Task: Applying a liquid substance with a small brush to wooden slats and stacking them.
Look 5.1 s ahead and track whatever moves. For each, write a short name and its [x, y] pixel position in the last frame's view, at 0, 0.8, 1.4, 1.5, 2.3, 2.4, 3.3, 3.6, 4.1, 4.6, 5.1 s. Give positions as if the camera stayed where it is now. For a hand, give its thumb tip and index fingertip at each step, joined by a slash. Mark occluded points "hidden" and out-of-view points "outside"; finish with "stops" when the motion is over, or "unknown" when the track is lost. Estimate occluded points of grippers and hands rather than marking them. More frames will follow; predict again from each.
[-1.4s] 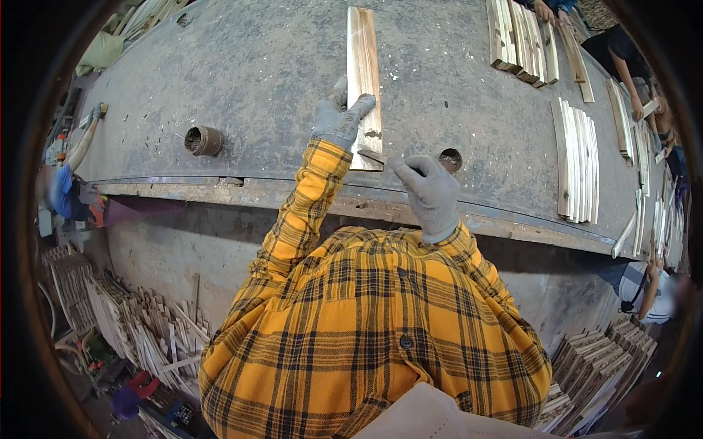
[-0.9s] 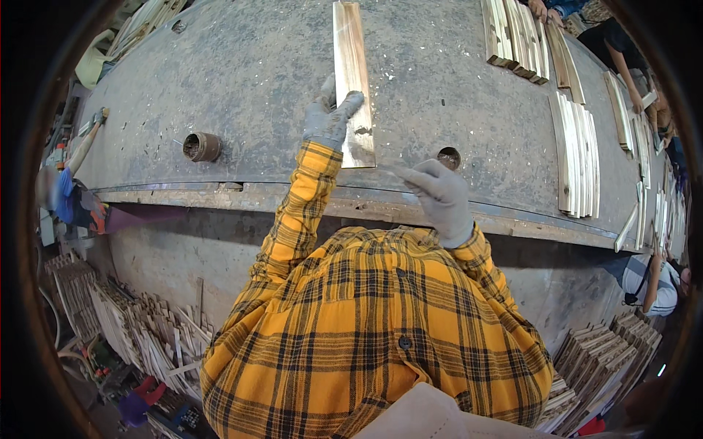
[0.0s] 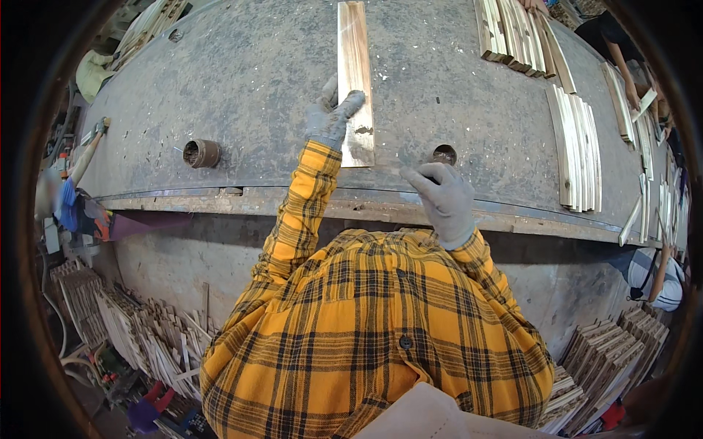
single wooden slat: [355, 85] [356, 79] [355, 79] [364, 74] [398, 62] [400, 60] [410, 53] [431, 55] [485, 25] [493, 8] [498, 5]
small thin brush: [395, 172] [379, 148] [381, 159] [396, 149] [415, 126] [427, 121] [422, 125] [472, 66] [478, 18] [484, 2] [513, 64]
left hand: [358, 95]/[342, 78] [344, 86]/[358, 100] [346, 88]/[362, 99] [354, 80]/[369, 92] [390, 67]/[396, 78] [397, 66]/[397, 74] [407, 60]/[409, 71] [431, 70]/[424, 62] [438, 61]/[424, 47] [400, 62]/[392, 53] [387, 66]/[380, 60]
right hand: [423, 182]/[406, 168] [404, 172]/[395, 154] [407, 179]/[399, 161] [420, 172]/[413, 153] [438, 149]/[432, 130] [447, 146]/[442, 126] [445, 143]/[442, 123] [471, 79]/[472, 78] [488, 25]/[493, 31] [497, 6]/[497, 9] [504, 6]/[509, 7]

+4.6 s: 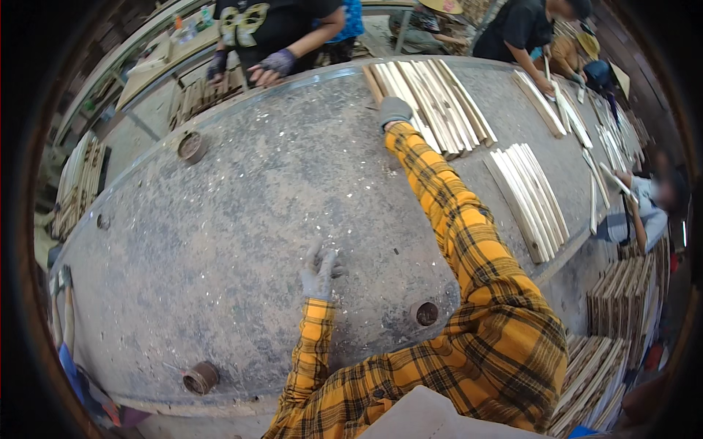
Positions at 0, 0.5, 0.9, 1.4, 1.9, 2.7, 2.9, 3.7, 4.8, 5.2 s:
small thin brush: [372, 109] [431, 174] [479, 239] [522, 315] [566, 310] [571, 211] [566, 212] [585, 191] [573, 240] [577, 232]
bundle of pale wooden slats: [528, 201] [528, 201] [528, 201] [528, 201] [528, 201] [528, 201] [552, 193] [587, 173] [577, 237] [574, 233]
left hand: [332, 255]/[320, 241] [323, 263]/[312, 251] [316, 284]/[305, 267] [470, 351]/[467, 324] [540, 282]/[532, 268] [531, 202]/[511, 182] [534, 204]/[513, 183] [566, 181]/[548, 168] [551, 248]/[538, 235] [558, 245]/[541, 235]
right hand: [386, 106]/[387, 108] [393, 102]/[398, 98] [449, 168]/[462, 159] [520, 323]/[524, 324] [564, 316]/[569, 313] [574, 217]/[572, 214] [570, 218]/[568, 211] [586, 193]/[584, 197] [568, 243]/[565, 239] [577, 239]/[577, 237]

